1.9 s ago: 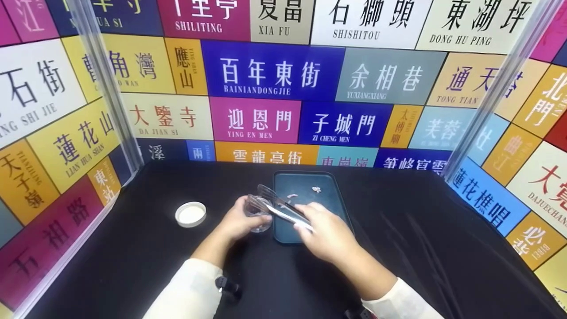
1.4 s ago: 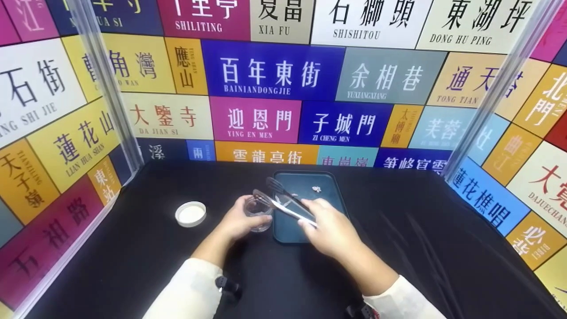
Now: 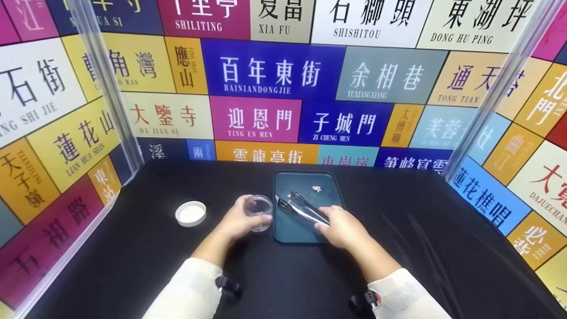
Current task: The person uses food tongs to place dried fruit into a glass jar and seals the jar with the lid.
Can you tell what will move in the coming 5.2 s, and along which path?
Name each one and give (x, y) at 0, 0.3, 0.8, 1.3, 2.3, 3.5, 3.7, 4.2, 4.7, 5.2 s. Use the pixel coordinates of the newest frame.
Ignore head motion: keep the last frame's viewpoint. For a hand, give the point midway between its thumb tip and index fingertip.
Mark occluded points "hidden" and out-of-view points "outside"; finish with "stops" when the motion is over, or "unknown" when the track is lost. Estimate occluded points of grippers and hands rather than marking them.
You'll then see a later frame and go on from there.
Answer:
metal food tongs with black tips: (303, 208) (303, 208) (302, 208) (302, 208) (302, 205) (300, 199) (296, 199) (290, 200) (285, 205) (284, 208)
right hand: (322, 211) (321, 212) (321, 212) (321, 212) (321, 208) (317, 203) (315, 203) (307, 205) (303, 207) (301, 210)

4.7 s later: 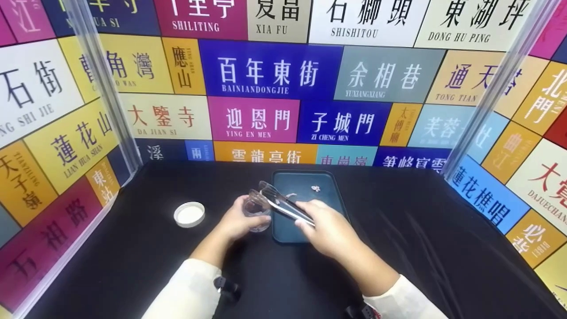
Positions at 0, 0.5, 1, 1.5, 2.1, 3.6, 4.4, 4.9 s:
metal food tongs with black tips: (283, 205) (283, 208) (289, 201) (297, 197) (298, 207) (302, 200) (300, 196) (298, 196)
small pale dried fruit piece: (277, 200) (277, 200) (277, 200) (277, 200) hidden (277, 188) (274, 184) (271, 184)
right hand: (301, 207) (299, 210) (307, 203) (315, 201) (315, 209) (319, 204) (318, 200) (316, 200)

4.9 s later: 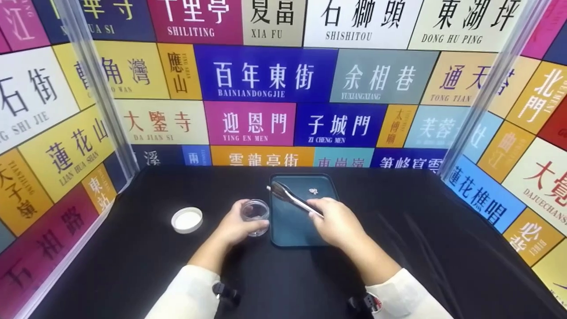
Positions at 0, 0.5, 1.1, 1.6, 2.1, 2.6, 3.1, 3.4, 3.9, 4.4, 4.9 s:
metal food tongs with black tips: (296, 199) (291, 199) (285, 201) (281, 206) (282, 207) (293, 194) (307, 197) (308, 202) (307, 204) stops
small pale dried fruit piece: (268, 188) (262, 186) (256, 189) (250, 194) hidden hidden hidden hidden hidden hidden hidden
right hand: (314, 203) (310, 204) (305, 206) (301, 209) (301, 210) (313, 197) (326, 201) (327, 205) (326, 207) stops

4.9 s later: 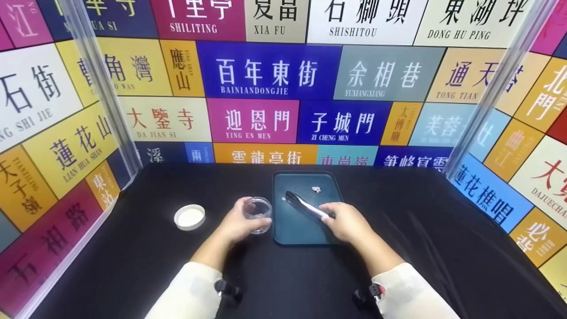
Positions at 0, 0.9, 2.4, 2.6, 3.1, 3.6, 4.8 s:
metal food tongs with black tips: (307, 205) (306, 200) (294, 195) (291, 197) (286, 201) (283, 205) (308, 189)
small pale dried fruit piece: (284, 198) (282, 192) (264, 186) (261, 187) (254, 191) (251, 196) hidden
right hand: (326, 209) (325, 203) (313, 200) (311, 201) (306, 204) (304, 207) (328, 193)

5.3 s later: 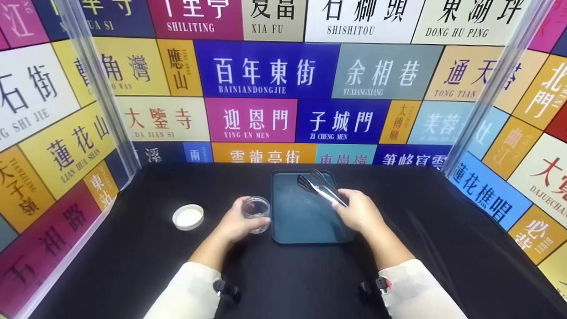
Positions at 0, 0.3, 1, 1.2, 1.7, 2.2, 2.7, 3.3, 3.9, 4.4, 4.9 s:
metal food tongs with black tips: (324, 189) (330, 192) (331, 197) (331, 197) (331, 197) (329, 194) (321, 187) (314, 185) (307, 185) (300, 188) (290, 194)
crinkled pale dried fruit piece: hidden hidden hidden (314, 189) (313, 188) (311, 185) (302, 179) (291, 176) (282, 175) (273, 178) (262, 185)
right hand: (342, 192) (349, 194) (348, 199) (348, 199) (349, 198) (347, 196) (340, 192) (333, 188) (326, 189) (319, 192) (310, 198)

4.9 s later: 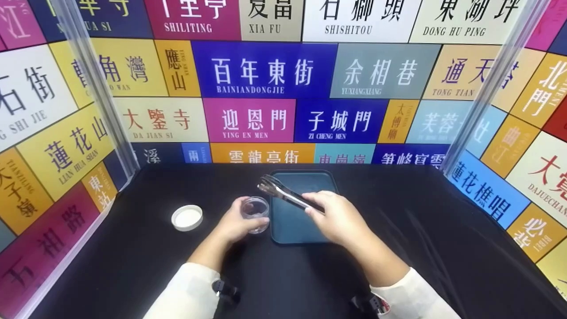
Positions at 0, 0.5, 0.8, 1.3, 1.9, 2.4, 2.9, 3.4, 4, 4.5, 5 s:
metal food tongs with black tips: (289, 194) (281, 203) (282, 204) (282, 203) (286, 195) (303, 182) (323, 175) (342, 174) (370, 185) (379, 189) (382, 191)
crinkled pale dried fruit piece: (260, 185) (251, 195) (251, 196) hidden hidden hidden hidden hidden hidden hidden hidden
right hand: (309, 198) (301, 205) (301, 206) (301, 206) (305, 198) (322, 186) (341, 179) (361, 178) (385, 188) (393, 193) (396, 196)

